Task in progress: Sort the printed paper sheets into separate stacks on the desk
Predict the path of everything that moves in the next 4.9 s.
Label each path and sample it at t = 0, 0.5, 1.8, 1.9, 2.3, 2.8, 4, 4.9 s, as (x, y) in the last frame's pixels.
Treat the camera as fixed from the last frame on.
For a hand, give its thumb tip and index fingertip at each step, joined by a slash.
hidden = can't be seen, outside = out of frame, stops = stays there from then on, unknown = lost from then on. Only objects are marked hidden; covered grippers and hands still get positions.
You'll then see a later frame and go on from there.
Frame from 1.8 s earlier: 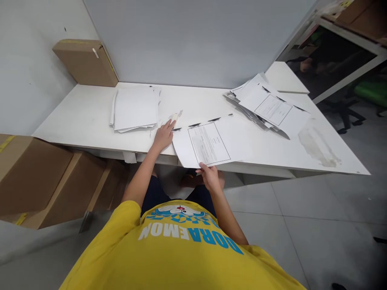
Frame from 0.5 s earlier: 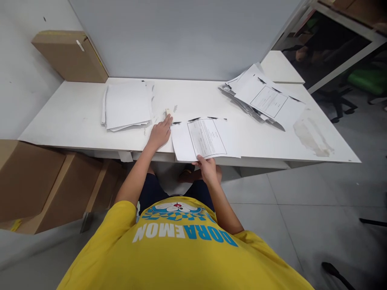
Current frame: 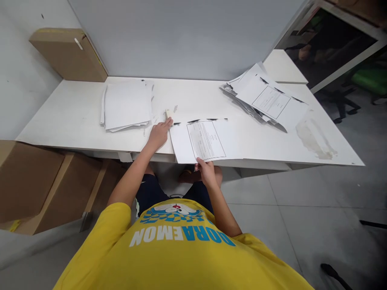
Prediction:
printed sheets with boxed form: (203, 140) (204, 139) (288, 82) (283, 85) (266, 97) stops
white sheets with black-smudged edge: (128, 105) (128, 105) (128, 105) (128, 105) (128, 105) (128, 105) (128, 105) (118, 101)
left hand: (165, 131)/(174, 121) (165, 130)/(173, 120) (165, 127)/(171, 119) (165, 127)/(170, 118) (165, 127)/(170, 118) (165, 127)/(171, 119) (133, 126)/(135, 116) (104, 107)/(107, 111)
right hand: (196, 158)/(198, 161) (198, 156)/(200, 159) (280, 85)/(276, 86) unknown

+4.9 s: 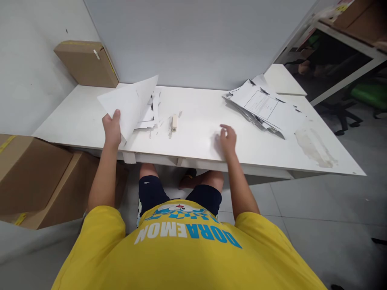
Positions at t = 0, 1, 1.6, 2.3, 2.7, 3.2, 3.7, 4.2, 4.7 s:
white sheets with black-smudged edge: (129, 105) (131, 138) (139, 142) (205, 147) (210, 146) (209, 142) (207, 143) (207, 144) (239, 125)
left hand: (118, 109)/(119, 112) (123, 160)/(125, 155) (135, 160)/(132, 155) (172, 128)/(173, 119) (174, 132)/(179, 123) (173, 132)/(179, 123) (172, 133)/(179, 124) (172, 133)/(179, 125) (175, 132)/(179, 123)
right hand: (219, 131)/(215, 128) (145, 140)/(154, 129) (152, 142)/(151, 138) (201, 162)/(205, 165) (204, 160)/(206, 164) (203, 156)/(206, 162) (200, 158)/(206, 165) (200, 158)/(206, 167) unknown

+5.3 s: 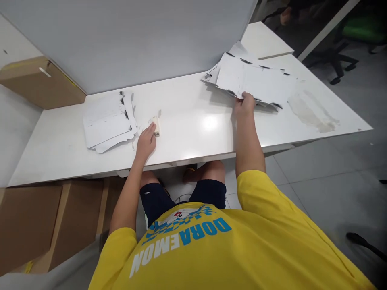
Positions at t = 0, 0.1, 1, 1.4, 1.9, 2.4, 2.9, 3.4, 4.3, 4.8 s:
white sheets with black-smudged edge: (106, 120) (106, 120) (106, 120) (106, 120) (104, 124) (102, 130) (94, 118) (131, 156) (154, 149) (154, 148)
left hand: (155, 135)/(157, 125) (154, 135)/(157, 125) (154, 138)/(158, 127) (128, 136)/(113, 127) (115, 136)/(118, 131) (113, 140)/(117, 150) (88, 121)/(98, 135) (148, 182)/(150, 169) (116, 149)/(117, 142) (109, 153)/(115, 143)

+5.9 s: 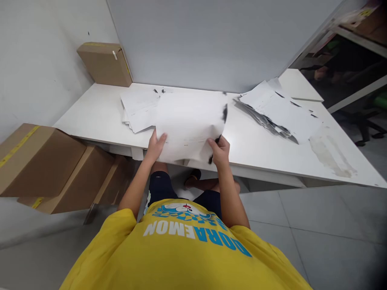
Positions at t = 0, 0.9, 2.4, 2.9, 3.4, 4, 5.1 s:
white sheets with black-smudged edge: (190, 126) (220, 138) (219, 142) (218, 144) (219, 143) (312, 105) (274, 102)
left hand: (165, 134)/(163, 123) (192, 132)/(195, 130) (180, 126)/(189, 119) (179, 129)/(188, 120) (181, 127)/(188, 119) stops
right hand: (208, 139)/(207, 139) (213, 167)/(214, 172) (199, 159)/(197, 169) (200, 160)/(197, 170) (201, 159)/(198, 170) (291, 118)/(280, 127) (254, 116)/(260, 110)

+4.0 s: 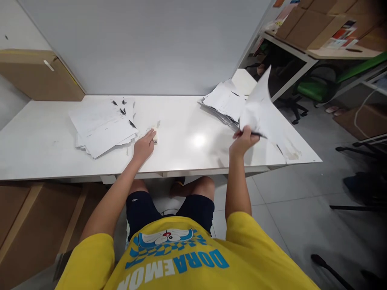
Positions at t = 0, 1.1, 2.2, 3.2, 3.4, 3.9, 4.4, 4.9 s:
white sheets with black-smudged edge: (263, 113) (233, 107) (235, 106) (241, 109) stops
white sheets with black-smudged edge: (104, 129) (104, 129) (104, 129) (100, 127) (99, 129) (105, 129) (115, 146) (171, 177)
left hand: (151, 142)/(157, 133) (151, 142)/(157, 133) (150, 142)/(155, 133) (97, 148)/(101, 143) (95, 148)/(100, 145) (111, 152)/(113, 146) (111, 187)/(113, 176) (152, 212)/(161, 212)
right hand: (249, 124)/(242, 133) (220, 120)/(223, 114) (216, 119)/(223, 110) (198, 150)/(206, 136) (199, 151)/(204, 137) (197, 153)/(198, 140) (174, 159)/(165, 158) (189, 180)/(188, 173)

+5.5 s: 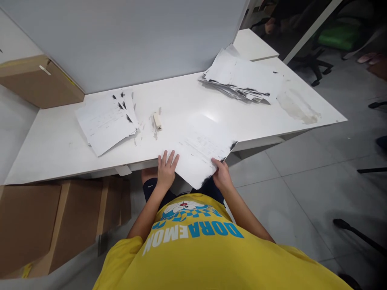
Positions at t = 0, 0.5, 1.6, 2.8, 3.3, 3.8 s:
white sheets with black-smudged edge: (201, 149) (205, 142) (202, 132) (204, 132) (251, 81) (235, 79)
left hand: (170, 167)/(180, 155) (146, 137)/(146, 123) (157, 132)/(159, 120) (157, 133)/(161, 121) (133, 138)/(133, 125) (117, 144)/(120, 141)
right hand: (212, 159)/(214, 153) (201, 155)/(204, 153) (196, 152)/(196, 153) (197, 153)/(200, 153) (240, 94)/(244, 87) (224, 94)/(222, 96)

